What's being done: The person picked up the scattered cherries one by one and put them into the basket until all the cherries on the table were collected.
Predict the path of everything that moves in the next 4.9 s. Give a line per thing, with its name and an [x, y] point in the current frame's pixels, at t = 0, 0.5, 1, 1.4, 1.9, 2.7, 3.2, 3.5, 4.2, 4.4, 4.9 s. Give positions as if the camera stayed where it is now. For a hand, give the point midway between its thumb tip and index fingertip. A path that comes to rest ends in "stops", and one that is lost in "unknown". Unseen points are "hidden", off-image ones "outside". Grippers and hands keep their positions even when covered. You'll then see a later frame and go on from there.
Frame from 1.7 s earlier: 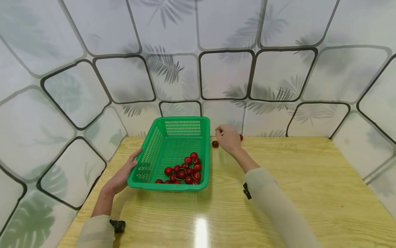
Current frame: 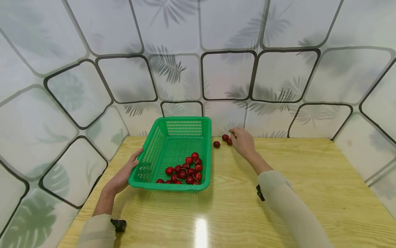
dark red cherry: hidden [213, 135] [186, 154] [168, 170] [163, 178] stops
right hand: [230, 132] [215, 128] [189, 147] [171, 166] [171, 176] stops

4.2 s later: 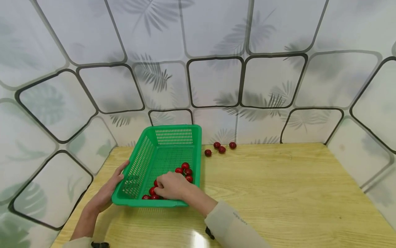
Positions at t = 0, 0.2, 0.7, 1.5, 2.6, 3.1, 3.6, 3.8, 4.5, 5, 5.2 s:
right hand: [161, 190] [161, 190] [161, 189] [160, 189] [157, 180] [193, 148] [206, 154] [210, 155] [214, 158] [218, 160] [217, 156]

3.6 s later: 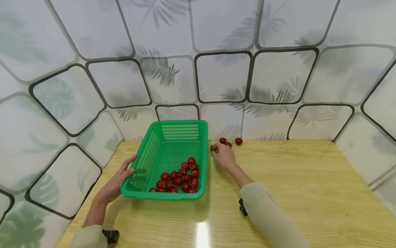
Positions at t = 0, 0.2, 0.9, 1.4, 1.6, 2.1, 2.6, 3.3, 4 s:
dark red cherry: [213, 148] [213, 148] [213, 148] [218, 148] [215, 149] [210, 138] [180, 152] [162, 178] hidden
right hand: [212, 150] [216, 151] [220, 153] [224, 156] [223, 152] [217, 143] [190, 155] [165, 183] [164, 182]

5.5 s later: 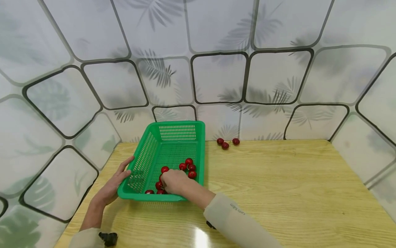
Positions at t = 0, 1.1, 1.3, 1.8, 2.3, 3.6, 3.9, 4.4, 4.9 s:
dark red cherry: [225, 145] [225, 145] [225, 145] [225, 145] [225, 145] [228, 150] [225, 145] [205, 138] [171, 158]
right hand: [171, 187] [168, 183] [166, 179] [189, 146] [230, 144] [235, 153] [233, 150] [211, 143] [181, 161]

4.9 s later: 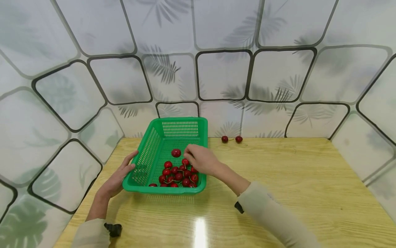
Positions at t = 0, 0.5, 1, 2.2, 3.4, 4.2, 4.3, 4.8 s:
dark red cherry: [176, 153] [167, 168] [166, 178] [172, 166] hidden hidden hidden hidden
right hand: [185, 156] [174, 173] [174, 179] [180, 168] [179, 163] [182, 149] [183, 147] [209, 138]

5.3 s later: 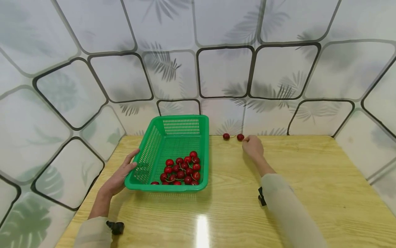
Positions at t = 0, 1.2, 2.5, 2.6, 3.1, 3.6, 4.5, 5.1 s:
dark red cherry: [240, 137] [234, 141] [180, 149] [174, 153] [162, 169] [159, 173] [159, 171] [160, 168]
right hand: [244, 143] [240, 144] [188, 151] [183, 156] [167, 168] stops

